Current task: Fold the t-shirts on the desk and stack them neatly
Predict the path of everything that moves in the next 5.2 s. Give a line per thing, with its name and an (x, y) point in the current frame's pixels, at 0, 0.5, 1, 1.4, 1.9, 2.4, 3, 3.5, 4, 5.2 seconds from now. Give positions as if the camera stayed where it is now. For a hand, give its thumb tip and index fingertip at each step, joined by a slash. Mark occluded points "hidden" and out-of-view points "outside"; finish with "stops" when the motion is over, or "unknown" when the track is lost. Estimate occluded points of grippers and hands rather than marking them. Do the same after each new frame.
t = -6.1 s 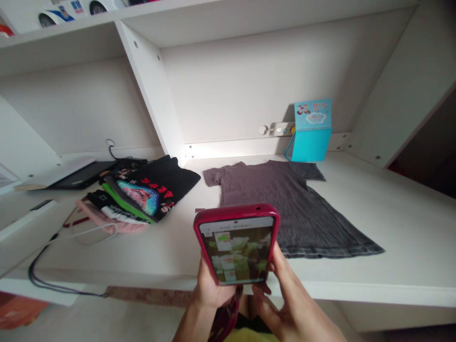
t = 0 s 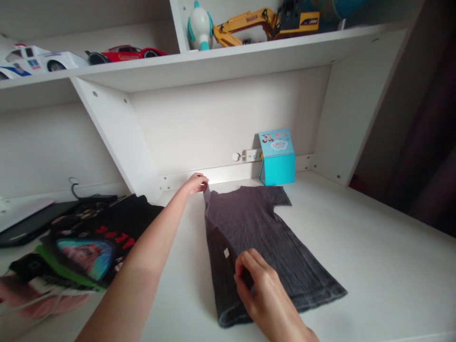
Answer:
dark gray printed t-shirt: (256, 237) (256, 240) (244, 248) (244, 248) (243, 243) (230, 251) (233, 248) (233, 248) (233, 248) (226, 264)
left hand: (207, 182)/(205, 178) (225, 190)/(221, 184) (223, 209)/(221, 201) (222, 207)/(221, 200) (221, 207)/(219, 198) (217, 207)/(217, 195) (219, 206)/(221, 199) (220, 206)/(221, 199) (225, 208)/(222, 201) (196, 307)/(208, 291)
right hand: (241, 276)/(237, 280) (247, 290)/(238, 279) (227, 244)/(224, 223) (263, 200)/(266, 193) (260, 188)/(264, 185) (238, 206)/(241, 200) (282, 257)/(277, 237) (274, 304)/(262, 285) (238, 224)/(240, 209) (299, 303)/(284, 294)

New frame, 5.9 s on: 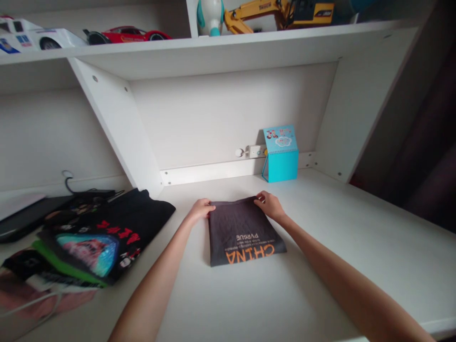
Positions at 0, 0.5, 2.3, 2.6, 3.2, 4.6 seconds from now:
dark gray printed t-shirt: (244, 231) (242, 216) hidden (372, 215) stops
black t-shirt with red lettering and colorful print: (110, 232) (110, 232) (110, 232) (110, 232) (120, 238) (256, 292)
left hand: (215, 207)/(215, 206) (215, 192)/(216, 186) (212, 209)/(211, 203) (214, 212)/(213, 206) (143, 201)/(143, 205) (258, 315)/(279, 237)
right hand: (256, 201)/(257, 197) (260, 187)/(261, 186) unknown

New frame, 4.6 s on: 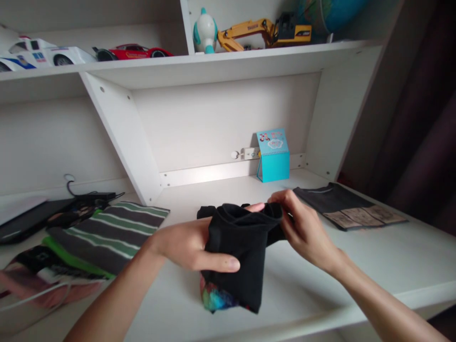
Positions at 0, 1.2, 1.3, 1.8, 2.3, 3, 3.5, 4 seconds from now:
black t-shirt with red lettering and colorful print: (239, 255) (245, 261) (250, 267) (253, 264) (255, 262) (240, 229) (251, 253) (248, 246)
right hand: (274, 209)/(271, 212) (313, 294)/(294, 281) (331, 298)/(312, 275) unknown

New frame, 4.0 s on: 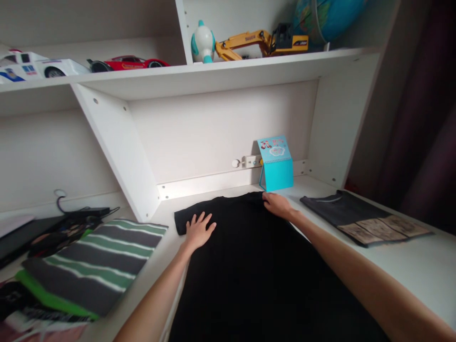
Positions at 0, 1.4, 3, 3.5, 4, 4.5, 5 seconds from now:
black t-shirt with red lettering and colorful print: (256, 266) (244, 259) (263, 259) (267, 260) (265, 256) (254, 257) (254, 257)
left hand: (215, 223)/(212, 214) (211, 206)/(208, 200) (196, 181)/(196, 181) (233, 187)/(229, 184) (225, 215)/(222, 206) (224, 221)/(221, 213) (224, 220)/(219, 211)
right hand: (270, 201)/(267, 199) (240, 208)/(242, 200) (237, 333)/(235, 322) unknown

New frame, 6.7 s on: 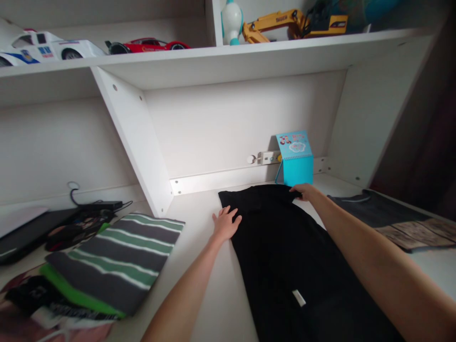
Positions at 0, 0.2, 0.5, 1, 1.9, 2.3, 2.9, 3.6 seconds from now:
black t-shirt with red lettering and colorful print: (295, 261) (296, 262) (283, 270) (271, 261) stops
left hand: (240, 216)/(238, 210) (241, 216)/(238, 209) (241, 217)/(237, 209) (241, 216)/(235, 208) (241, 217)/(240, 208) (240, 217)/(243, 212) (241, 218)/(245, 209) outside

